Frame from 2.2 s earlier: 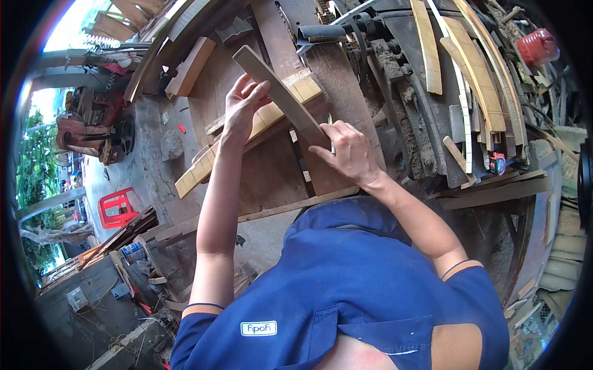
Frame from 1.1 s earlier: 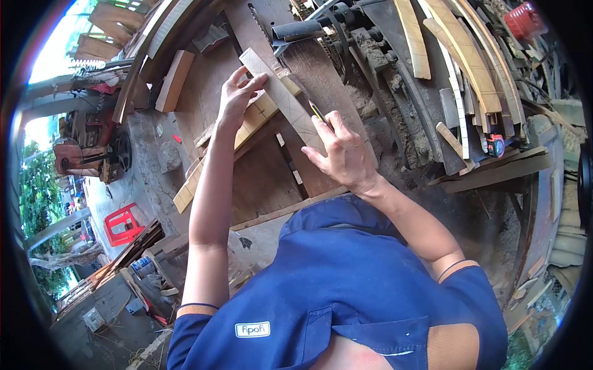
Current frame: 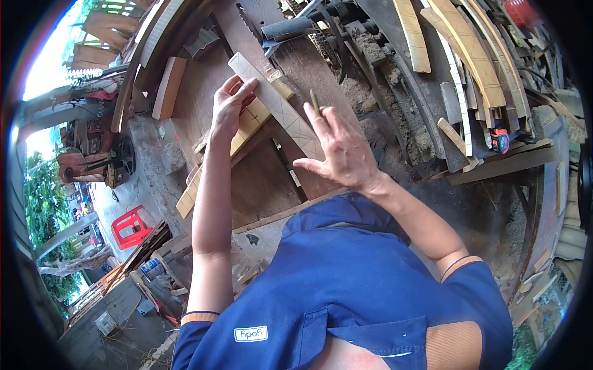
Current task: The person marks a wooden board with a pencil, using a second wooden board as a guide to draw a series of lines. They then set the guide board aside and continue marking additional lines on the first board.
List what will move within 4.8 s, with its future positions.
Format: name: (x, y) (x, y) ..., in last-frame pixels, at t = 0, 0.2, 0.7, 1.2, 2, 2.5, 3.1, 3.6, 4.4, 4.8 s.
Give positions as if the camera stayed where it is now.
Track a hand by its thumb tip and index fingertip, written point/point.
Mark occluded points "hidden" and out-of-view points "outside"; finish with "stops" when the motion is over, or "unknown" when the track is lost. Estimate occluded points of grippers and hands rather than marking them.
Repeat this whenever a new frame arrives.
pale flat wooden guide board with zigzag lines: (280, 108) (279, 109) (281, 109) (281, 109) (271, 103) (258, 131) (292, 87) (262, 121) (268, 116) (270, 116)
yellow and blue pencil: (316, 105) (315, 98) (288, 80) (295, 94) (313, 120) (302, 131) (329, 116) (299, 137) (300, 124) (303, 121)
left hand: (254, 80)/(250, 72) (254, 80)/(251, 73) (254, 79)/(252, 74) (255, 79)/(251, 74) (244, 79)/(240, 69) (226, 139)/(215, 123) (216, 176)/(200, 161) (214, 159)/(197, 138) (241, 88)/(234, 76) (242, 85)/(231, 75)
right hand: (304, 152)/(311, 107) (300, 133)/(307, 80) (285, 78)/(282, 74) (288, 96)/(285, 89) (301, 129)/(304, 114) (302, 164)/(301, 137) (319, 143)/(328, 122) (289, 165)/(295, 142) (289, 157)/(298, 129) (292, 154)/(299, 124)

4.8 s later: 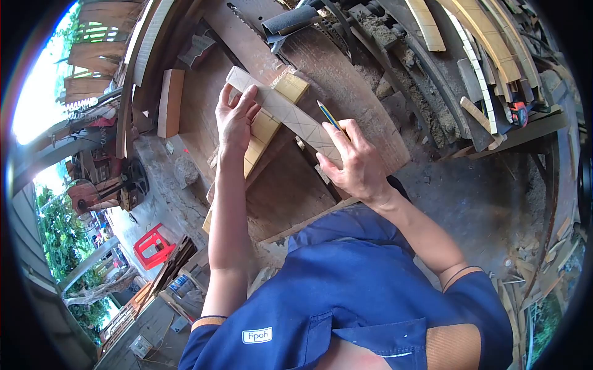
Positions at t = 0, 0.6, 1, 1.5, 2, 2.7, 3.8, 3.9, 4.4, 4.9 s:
pale flat wooden guide board with zigzag lines: (291, 117) (291, 116) (289, 116) (291, 116) (293, 119) (293, 119) (292, 117) (284, 117) (271, 128) (276, 123)
yellow and blue pencil: (330, 118) (328, 117) (328, 118) (346, 107) (301, 75) (288, 81) (332, 118) (333, 126) (317, 158) (319, 156)
left hand: (253, 88)/(238, 78) (252, 87)/(235, 78) (251, 87)/(235, 78) (256, 88)/(239, 75) (257, 88)/(237, 76) (258, 90)/(238, 75) (255, 90)/(235, 77) (245, 92)/(224, 80) (236, 104)/(219, 90) (242, 96)/(223, 83)
right hand: (323, 156)/(327, 123) (321, 156)/(325, 122) (321, 156)/(326, 122) (325, 147)/(338, 89) (294, 70)/(291, 80) (281, 81)/(281, 82) (321, 118)/(318, 111) (322, 126)/(319, 116) (311, 165)/(303, 147) (314, 160)/(304, 143)

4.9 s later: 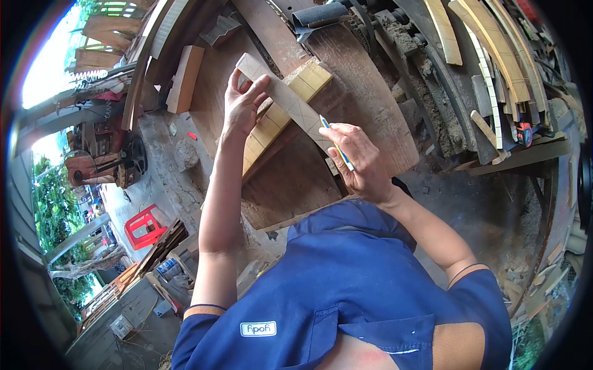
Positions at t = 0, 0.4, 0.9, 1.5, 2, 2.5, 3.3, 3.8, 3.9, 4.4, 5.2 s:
pale flat wooden guide board with zigzag lines: (296, 108) (298, 108) (298, 109) (298, 110) (297, 110) (299, 111) (299, 111) (298, 114) (294, 118) (286, 120) (287, 119)
yellow and blue pencil: (337, 143) (336, 145) (335, 144) (336, 144) (339, 124) (310, 86) (309, 90) (341, 110) (339, 123) (325, 126) (327, 124)
left hand: (264, 78)/(245, 65) (267, 77)/(251, 63) (267, 77)/(252, 63) (267, 77)/(252, 63) (267, 78)/(252, 63) (268, 77)/(253, 62) (268, 77)/(252, 62) (263, 81)/(250, 67) (257, 85)/(244, 70) (252, 90)/(238, 74) (255, 88)/(240, 74)
right hand: (331, 148)/(325, 129) (329, 150)/(326, 131) (329, 150)/(326, 131) (331, 149)/(325, 130) (333, 124)/(327, 112) (304, 84)/(302, 80) (304, 93)/(302, 88) (330, 114)/(325, 107) (330, 127)/(324, 119) (324, 154)/(319, 138) (327, 151)/(322, 134)

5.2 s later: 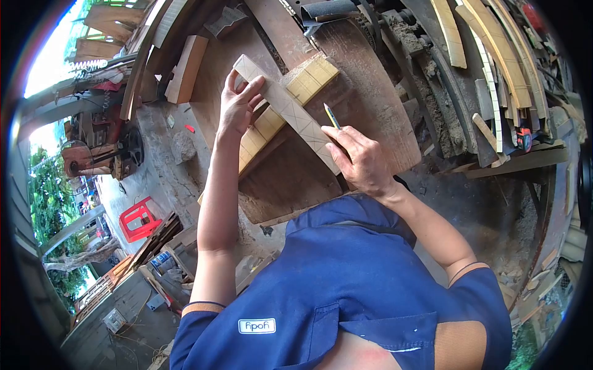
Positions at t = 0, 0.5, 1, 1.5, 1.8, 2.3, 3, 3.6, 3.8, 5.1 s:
pale flat wooden guide board with zigzag lines: (292, 112) (293, 111) (293, 112) (292, 112) (292, 112) (294, 112) (280, 119) stops
yellow and blue pencil: (333, 118) (349, 116) (309, 88) (310, 98) (306, 92) (337, 119) (352, 128) (351, 129) (350, 126) (292, 98)
left hand: (260, 79)/(245, 65) (260, 79)/(245, 65) (260, 78)/(246, 65) (261, 78)/(246, 65) (261, 78)/(246, 64) (259, 79)/(244, 66) (246, 89)/(232, 74) (249, 86)/(235, 70) stops
right hand: (331, 146)/(327, 128) (337, 134)/(335, 103) (298, 88)/(296, 83) (300, 98)/(298, 93) (297, 93)/(296, 89) (326, 119)/(326, 119) (337, 123)/(338, 124) (336, 123)/(337, 123) (334, 123)/(337, 122) (284, 97)/(285, 93)

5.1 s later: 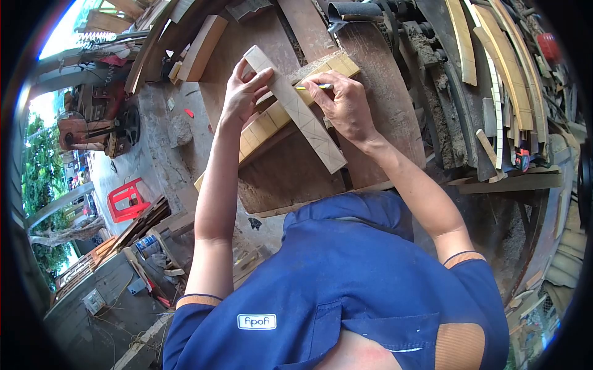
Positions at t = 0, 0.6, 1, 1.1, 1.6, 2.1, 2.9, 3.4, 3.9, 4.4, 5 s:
pale flat wooden guide board with zigzag lines: (296, 108) (297, 108) (296, 108) (297, 107) (297, 107) (284, 114) stops
yellow and blue pencil: (314, 87) (317, 107) (313, 99) (320, 106) (324, 111) (350, 128) (356, 133) (353, 131) (347, 125) (302, 95) (307, 108)
left hand: (269, 71)/(255, 55) (269, 70)/(254, 55) (269, 70)/(255, 55) (269, 70)/(255, 55) (270, 70)/(256, 55) (256, 79)/(243, 62) stops
right hand: (307, 85)/(308, 82) (308, 106)/(309, 101) (307, 98)/(307, 95) (312, 104)/(312, 101) (317, 109)/(317, 108) (346, 126)/(344, 122) (352, 131)/(350, 127) (349, 127)/(348, 124) (342, 120)/(341, 119) (296, 95)/(296, 90) (297, 106)/(300, 104)

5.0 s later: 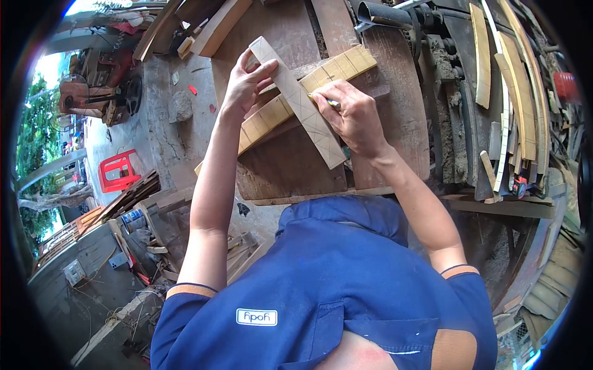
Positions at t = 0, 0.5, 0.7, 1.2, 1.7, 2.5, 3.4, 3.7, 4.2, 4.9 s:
pale flat wooden guide board with zigzag lines: (299, 101) (299, 101) (300, 102) (283, 104) (293, 102) (297, 101) stops
yellow and blue pencil: (326, 101) (325, 100) (339, 121) (359, 127) (360, 131) (363, 119) (361, 109) (360, 108) (319, 73) (324, 83)
left hand: (274, 61)/(261, 46) (275, 62)/(260, 47) (274, 62)/(260, 46) (256, 67)/(243, 50) (265, 65)/(249, 49) (273, 61)/(259, 49) (287, 77)/(266, 57) stops
right hand: (317, 98)/(319, 96) (316, 98)/(318, 96) (332, 119)/(332, 117) (354, 124)/(353, 122) (355, 127)/(355, 124) (357, 115)/(356, 113) (355, 104)/(353, 102) (354, 103)/(352, 101) (312, 68)/(317, 72) (314, 74)/(319, 79)

